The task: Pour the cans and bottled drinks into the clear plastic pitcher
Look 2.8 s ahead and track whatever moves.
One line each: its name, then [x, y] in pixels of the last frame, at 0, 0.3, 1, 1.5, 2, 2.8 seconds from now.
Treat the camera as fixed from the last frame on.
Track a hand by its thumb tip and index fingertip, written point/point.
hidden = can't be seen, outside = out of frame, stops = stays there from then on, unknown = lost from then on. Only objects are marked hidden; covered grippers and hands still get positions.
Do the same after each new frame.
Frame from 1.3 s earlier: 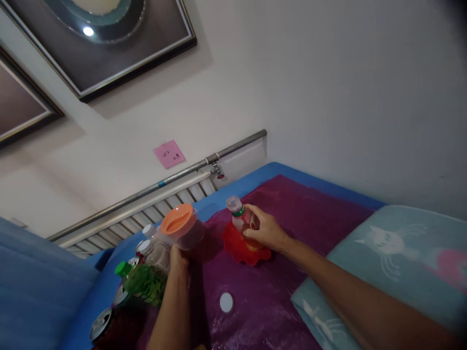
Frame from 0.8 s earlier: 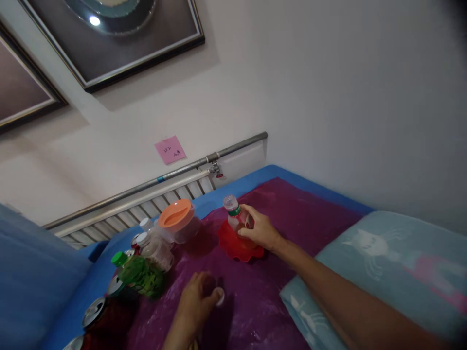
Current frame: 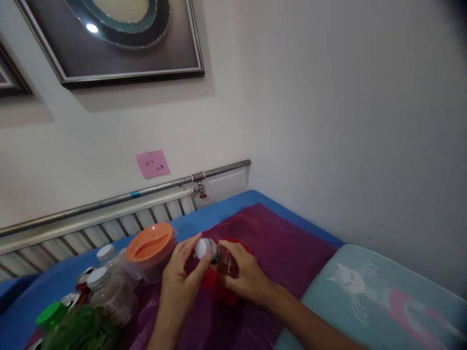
small clear drink bottle with green label: [219, 259] [217, 264] [216, 271] [217, 270] [251, 226] [257, 224]
white bottle cap: [202, 249] [196, 255] [197, 258] [200, 254] [251, 201] [257, 203]
left hand: [208, 251]/[202, 234] [203, 259]/[201, 242] [205, 263]/[201, 246] [208, 261]/[202, 239] [209, 261]/[197, 236] [209, 265]/[202, 242]
right hand: [225, 273]/[217, 244] [225, 278]/[213, 248] [216, 289]/[210, 253] [217, 291]/[211, 251] [248, 233]/[254, 209] [261, 233]/[258, 234]

